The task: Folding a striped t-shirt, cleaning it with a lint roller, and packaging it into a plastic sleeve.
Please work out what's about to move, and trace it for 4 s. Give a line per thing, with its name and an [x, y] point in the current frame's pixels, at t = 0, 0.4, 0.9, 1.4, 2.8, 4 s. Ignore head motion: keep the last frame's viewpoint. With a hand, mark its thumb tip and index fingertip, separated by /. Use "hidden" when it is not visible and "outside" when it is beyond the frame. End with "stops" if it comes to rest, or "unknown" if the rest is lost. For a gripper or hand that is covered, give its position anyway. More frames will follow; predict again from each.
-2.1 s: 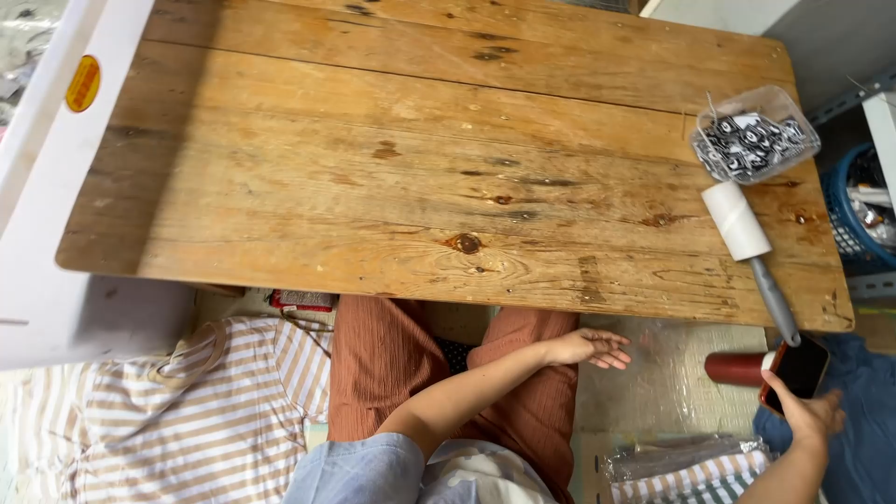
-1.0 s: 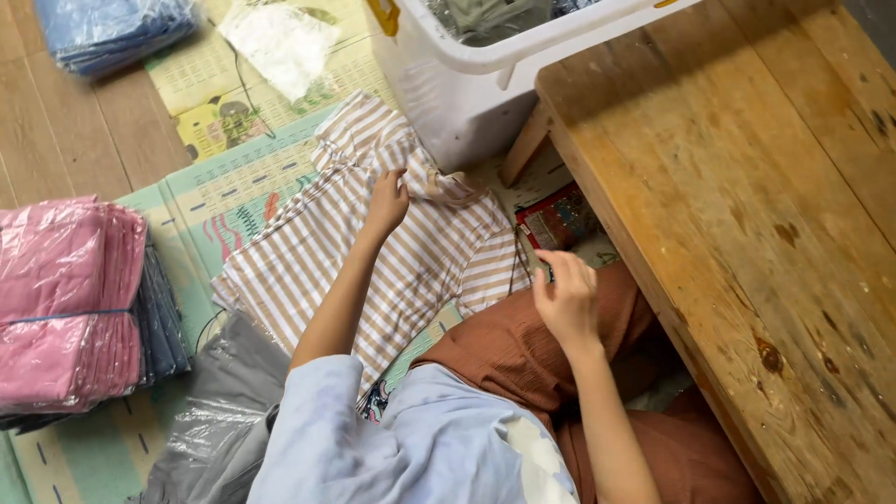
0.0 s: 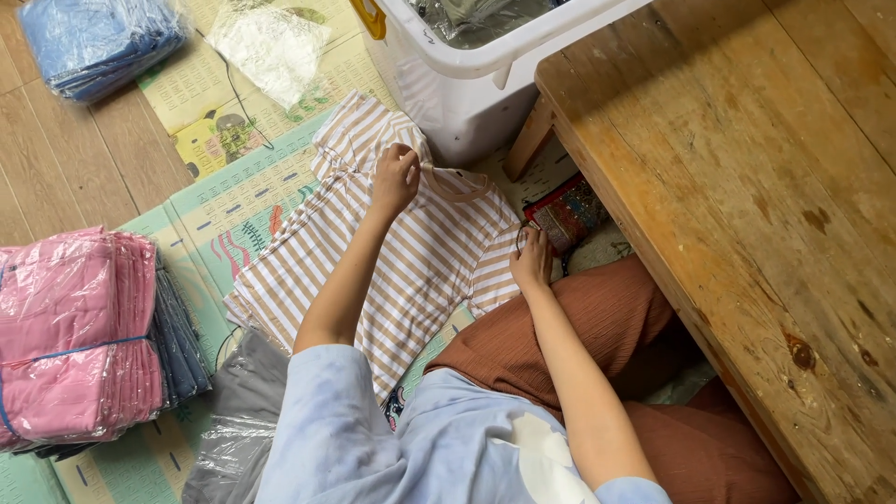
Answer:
beige and white striped t-shirt: [392, 259] [391, 282] [390, 289] [401, 294] outside [885, 370]
left hand: [418, 169]/[414, 167] [412, 213]/[409, 220] [398, 261]/[398, 256] [396, 243]/[397, 240] [839, 340]/[802, 282] [683, 250]/[706, 185]
right hand: [518, 253]/[526, 233] [503, 259]/[517, 229] [501, 277]/[500, 255] [515, 277]/[511, 273] outside outside

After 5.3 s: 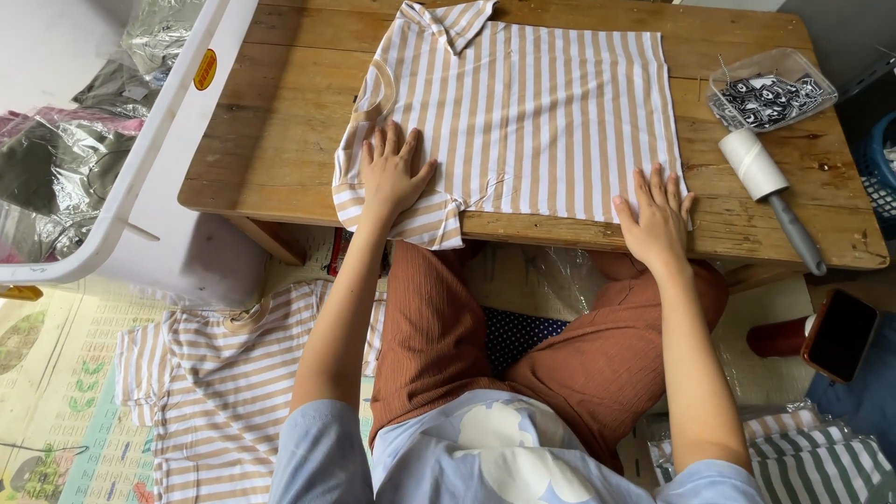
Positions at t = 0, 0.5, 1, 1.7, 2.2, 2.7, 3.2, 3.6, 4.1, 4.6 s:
left hand: [437, 162]/[415, 130] [431, 155]/[411, 125] [429, 151]/[416, 122] [481, 293]/[483, 286] [506, 227]/[499, 209] [504, 232]/[481, 224] [487, 259]/[467, 264] [476, 283]/[470, 283] [477, 302]/[486, 302] [421, 70]/[394, 54]
right hand: [614, 197]/[636, 170] [614, 193]/[632, 166] [623, 195]/[637, 170] [624, 198]/[638, 174] [626, 193]/[639, 171] [626, 190]/[638, 169] [625, 198]/[636, 175] [625, 203]/[638, 179] [628, 203]/[642, 179] [570, 75]/[593, 52]

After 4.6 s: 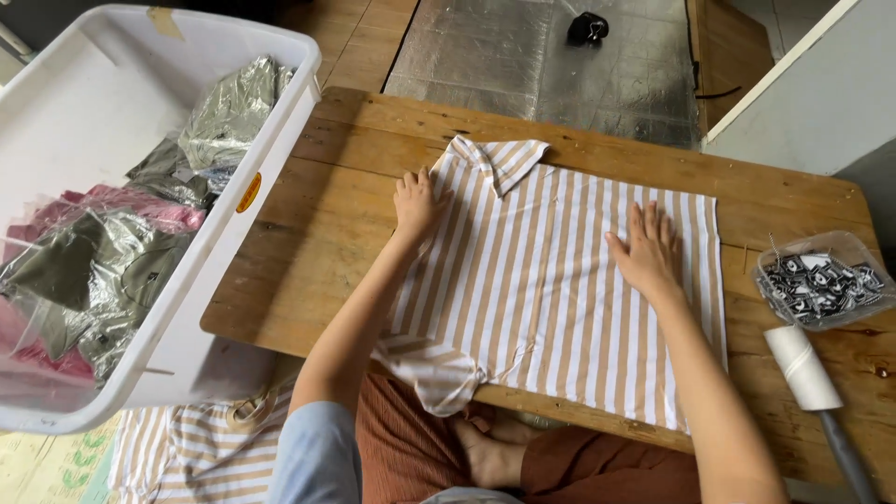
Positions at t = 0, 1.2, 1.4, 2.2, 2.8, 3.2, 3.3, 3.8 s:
beige and white striped t-shirt: [553, 280] [547, 271] [551, 267] [547, 243] [538, 234] stops
left hand: [450, 193]/[425, 171] [420, 165]/[416, 146] [467, 206]/[459, 175] [463, 197]/[456, 169] stops
right hand: [609, 233]/[635, 207] [604, 219]/[630, 197] [602, 216]/[630, 194] [597, 208]/[622, 186] stops

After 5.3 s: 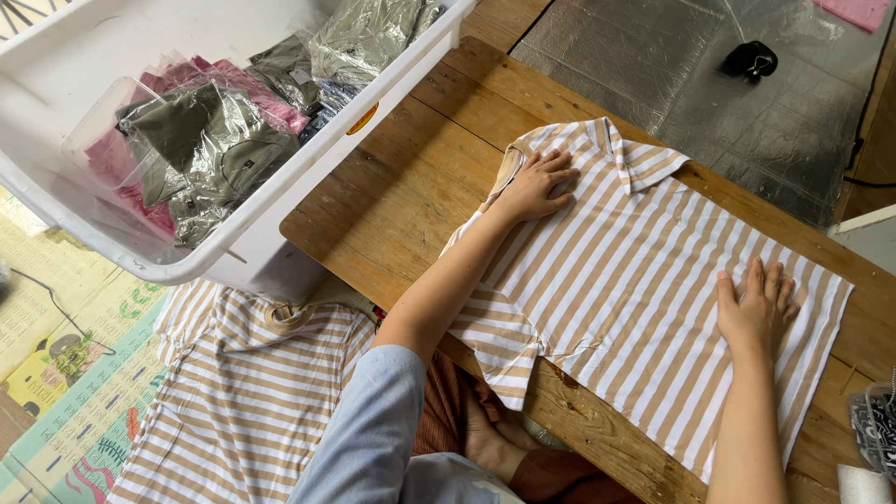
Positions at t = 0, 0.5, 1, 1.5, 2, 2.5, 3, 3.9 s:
right hand: [722, 270]/[758, 256] [716, 270]/[749, 256] [717, 266]/[752, 254] [714, 268]/[749, 255] [713, 268]/[747, 255] [724, 272]/[756, 260] [729, 273]/[760, 261] [740, 271]/[777, 258]

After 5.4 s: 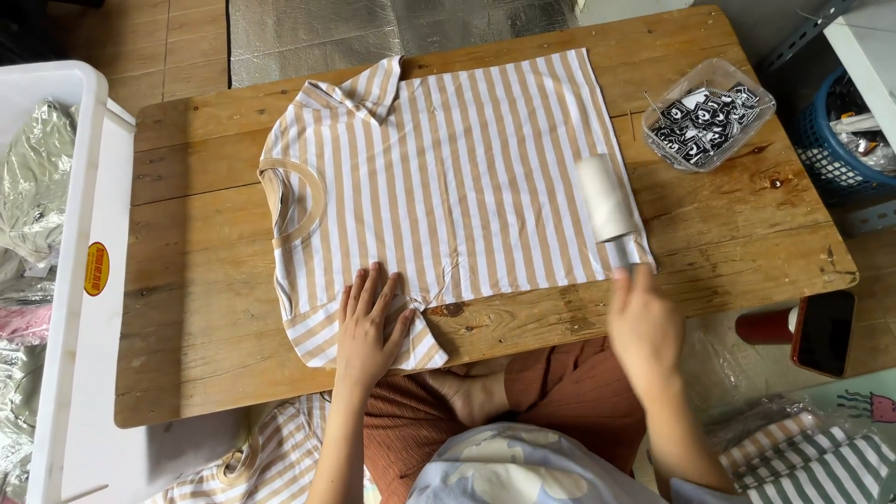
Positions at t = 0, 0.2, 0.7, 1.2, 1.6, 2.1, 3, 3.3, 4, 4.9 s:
beige and white striped t-shirt: [448, 189] [448, 189] [438, 211] [420, 223] [412, 218] [407, 215] [443, 197] stops
lint roller with gray handle: [612, 221] [510, 262] [437, 266] [431, 266] [429, 264] [297, 410] [340, 130] [299, 162] [485, 113] [587, 230]
left hand: [413, 310]/[397, 270] [368, 312]/[338, 281] [334, 347]/[276, 332] [333, 380]/[283, 355] [310, 398]/[271, 377] [303, 406]/[258, 386] [385, 318]/[353, 282] [384, 317]/[353, 282] [383, 316]/[348, 282] [394, 312]/[364, 275]
right hand: [605, 277]/[620, 288] [542, 303]/[560, 305] [490, 288]/[507, 285] [485, 280]/[508, 279] [486, 275]/[508, 275] [407, 371]/[417, 356] [387, 138]/[409, 135] [349, 173]/[371, 168] [518, 130]/[542, 142] [606, 263]/[624, 277]

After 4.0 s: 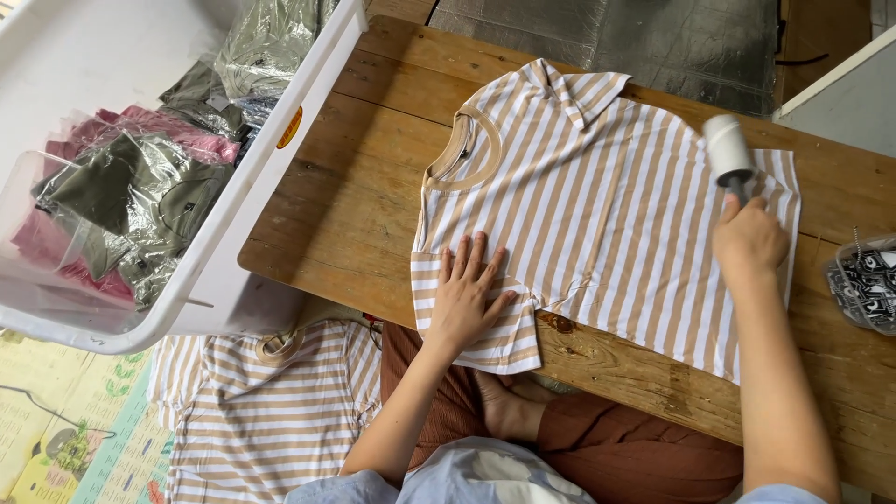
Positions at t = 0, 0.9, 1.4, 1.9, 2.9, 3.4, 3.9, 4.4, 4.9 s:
beige and white striped t-shirt: [602, 217] [602, 217] [602, 217] [619, 234] [606, 233] [630, 222] stops
lint roller with gray handle: [731, 165] [768, 327] [778, 368] [528, 284] [506, 320] [646, 298] [581, 301] [660, 280] [848, 385]
left hand: [515, 291]/[500, 243] [527, 293]/[517, 245] [520, 291]/[510, 244] [428, 289]/[428, 257] [448, 313]/[432, 268] [539, 272]/[546, 236] [526, 278]/[515, 245] stops
right hand: [730, 197]/[742, 219] [753, 366]/[755, 388] [770, 412]/[761, 442] [547, 335]/[561, 338] [535, 372]/[548, 367] [651, 355]/[657, 360] [595, 345]/[613, 352] [670, 329]/[676, 342] [833, 437]/[855, 451]

